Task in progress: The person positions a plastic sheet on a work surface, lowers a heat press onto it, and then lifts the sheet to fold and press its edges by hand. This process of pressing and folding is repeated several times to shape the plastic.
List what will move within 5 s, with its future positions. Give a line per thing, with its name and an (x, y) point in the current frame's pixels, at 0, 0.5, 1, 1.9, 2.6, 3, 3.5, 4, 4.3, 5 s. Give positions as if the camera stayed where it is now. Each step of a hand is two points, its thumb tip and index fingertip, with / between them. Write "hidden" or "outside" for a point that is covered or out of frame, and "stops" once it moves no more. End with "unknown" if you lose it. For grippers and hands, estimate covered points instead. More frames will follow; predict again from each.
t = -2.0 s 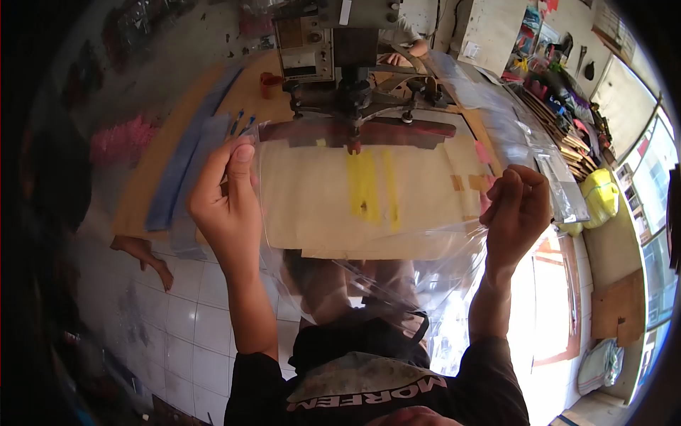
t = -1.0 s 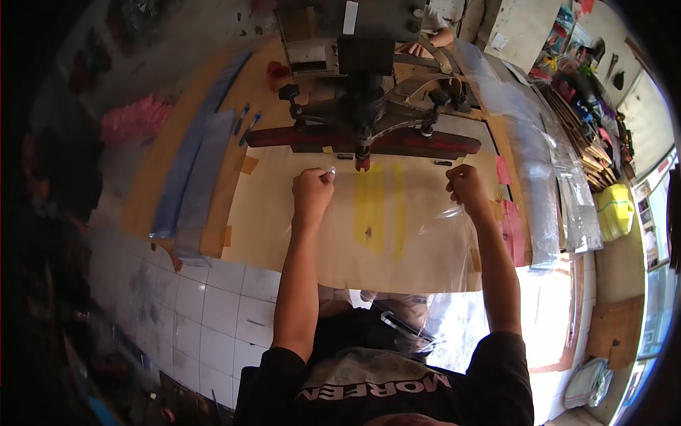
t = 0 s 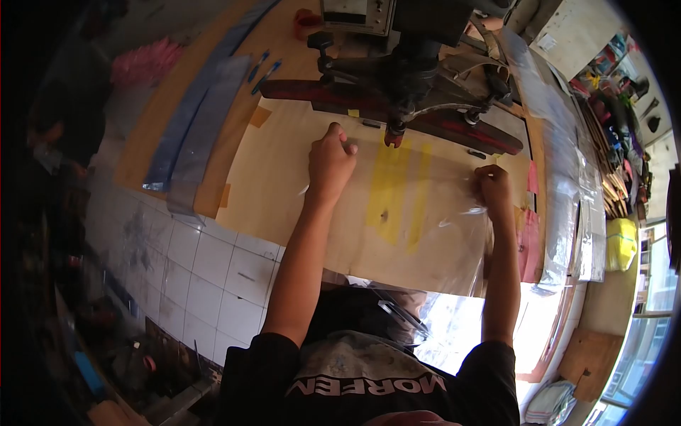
clear plastic sheet: (410, 224) (410, 229) (419, 250) (458, 262) (462, 261) (459, 264) (471, 264) (470, 261) (477, 261) (479, 283)
left hand: (352, 144)/(342, 139) (351, 147)/(338, 134) (346, 165)/(345, 161) (347, 163)/(354, 171) (366, 159)/(368, 170) (347, 169)/(351, 180) (373, 170)/(371, 178) (380, 163)/(376, 179) (377, 166)/(372, 166) (424, 164)/(416, 161)
right hand: (480, 169)/(477, 170) (490, 175)/(487, 179) (546, 230)/(543, 232) (551, 241)/(548, 241) (551, 240)/(549, 240) (545, 240)/(542, 241) (547, 246)/(544, 246) (546, 246)/(544, 248) (556, 249)/(554, 249) (571, 260)/(567, 256)

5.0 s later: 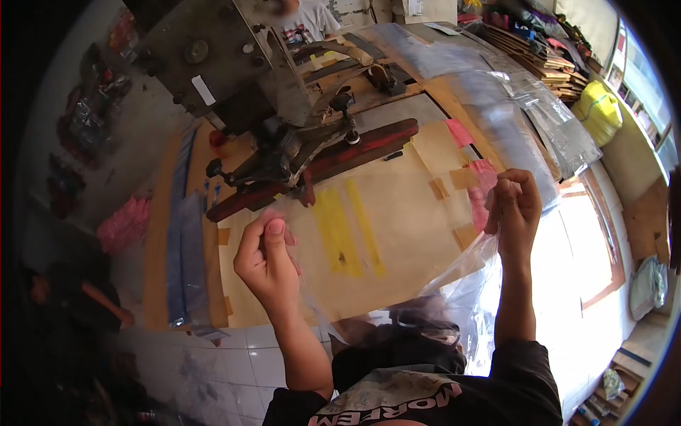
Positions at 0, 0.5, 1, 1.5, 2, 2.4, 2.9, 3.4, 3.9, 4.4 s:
clear plastic sheet: (394, 268) (390, 275) (327, 282) (329, 291) (364, 281) (360, 285) (332, 288) (324, 299) (320, 298) (339, 302)
left hand: (275, 217)/(280, 216) (245, 238)/(253, 236) (228, 242)/(242, 240) (225, 261)/(234, 258) (249, 228)/(259, 225) (241, 242)/(260, 242) (217, 260)/(231, 254) (204, 274)/(214, 270) (204, 281)/(213, 276) (225, 271)/(236, 266)
right hand: (504, 177)/(498, 175) (481, 185)/(473, 188) (468, 192)/(460, 185) (486, 194)/(471, 200) (529, 190)/(521, 191) (535, 199)/(525, 201) (505, 193)/(497, 196) (469, 183)/(466, 187) (451, 184)/(454, 186) (478, 199)/(483, 222)

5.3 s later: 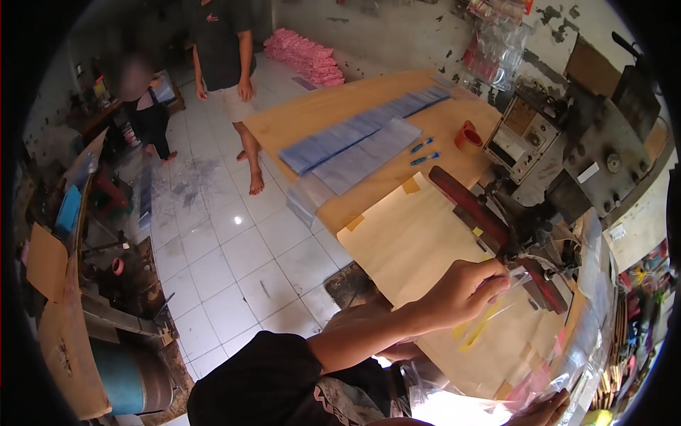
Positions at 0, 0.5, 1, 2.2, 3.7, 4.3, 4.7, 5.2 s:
clear plastic sheet: (495, 360) (485, 346) (486, 353) (507, 382) (503, 380) (497, 384) (500, 387) (491, 370)
left hand: (504, 282)/(503, 282) (493, 261)/(491, 267) (491, 274)/(488, 282) (480, 269)/(473, 275) (468, 269)/(463, 277) (460, 273)/(456, 277) stops
right hand: (564, 391)/(557, 393) (574, 383)/(565, 385) (566, 394)/(565, 391) (568, 394)/(564, 388) (564, 396)/(554, 392) (562, 400)/(554, 392) (563, 407)/(556, 402) (563, 397)/(559, 388)

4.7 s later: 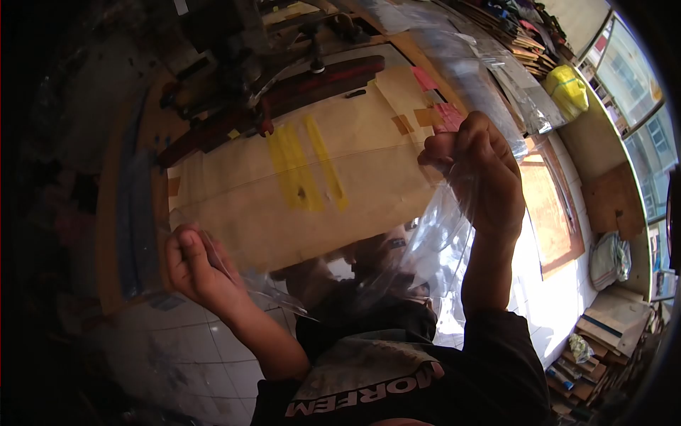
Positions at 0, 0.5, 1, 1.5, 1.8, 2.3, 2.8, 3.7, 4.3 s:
clear plastic sheet: (349, 236) (310, 240) (304, 229) (286, 195) (332, 200) (325, 182) (324, 170) (322, 183) (320, 181)
left hand: (182, 227)/(195, 228) (180, 235)/(195, 233) (183, 227)/(196, 222) (154, 165)/(165, 166) (242, 172)/(245, 180) (253, 162)/(251, 168) (254, 161)/(249, 161) (250, 166)/(250, 162) (250, 170)/(251, 159)
right hand: (487, 132)/(464, 142) (469, 123)/(450, 121) (463, 123)/(456, 108) (455, 47)/(440, 39) (379, 97)/(379, 102) (373, 110)/(371, 108) (374, 108)/(374, 104) (376, 117)/(367, 112) (374, 116)/(364, 108)

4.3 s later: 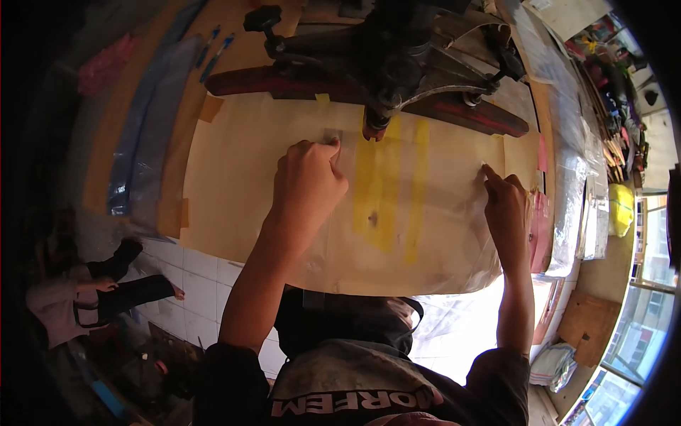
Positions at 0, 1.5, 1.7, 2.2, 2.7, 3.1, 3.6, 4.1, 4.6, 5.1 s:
clear plastic sheet: (402, 222) (408, 204) (408, 204) (408, 204) (407, 203) (406, 205) (405, 205) (407, 204) (407, 205) (410, 210)
left hand: (328, 159)/(334, 142) (331, 128)/(339, 109) (333, 128)/(341, 111) (341, 121)/(342, 117) (340, 125)/(344, 119) unknown
right hand: (493, 181)/(488, 163) (490, 153)/(484, 134) (491, 154)/(485, 137) (495, 154)/(488, 144) (495, 152)/(489, 139) (495, 150)/(487, 137) (491, 150)/(485, 136) (494, 152)/(486, 135) (495, 151)/(487, 135) (506, 156)/(501, 145)

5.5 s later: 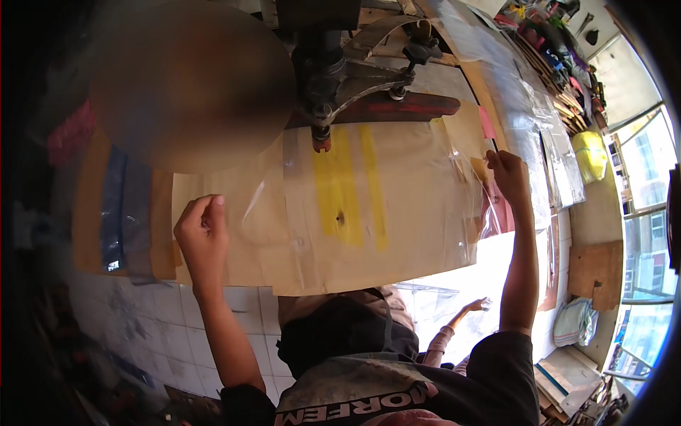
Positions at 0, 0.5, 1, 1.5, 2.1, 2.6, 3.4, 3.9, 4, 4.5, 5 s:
clear plastic sheet: (378, 208) (378, 208) (378, 208) (378, 208) (378, 208) (378, 208) (373, 203) (370, 201) (369, 204) (373, 237) (372, 245)
left hand: (220, 196)/(219, 198) (190, 214)/(198, 224) (191, 214)/(198, 224) (190, 213)/(197, 227) (191, 213)/(196, 233) (190, 216)/(197, 231) (286, 153)/(270, 145) (297, 148)/(275, 147) (295, 147)/(272, 146) (281, 238)/(274, 233) (264, 264)/(249, 239)
right hand: (491, 149)/(492, 160) (524, 164)/(514, 173) (530, 169)/(525, 163) (532, 169)/(525, 164) (530, 167)/(521, 163) (531, 169)/(520, 165) (442, 136)/(448, 130) (425, 128)/(436, 131) (428, 136)/(436, 143) (506, 182)/(497, 190) (526, 167)/(516, 179)

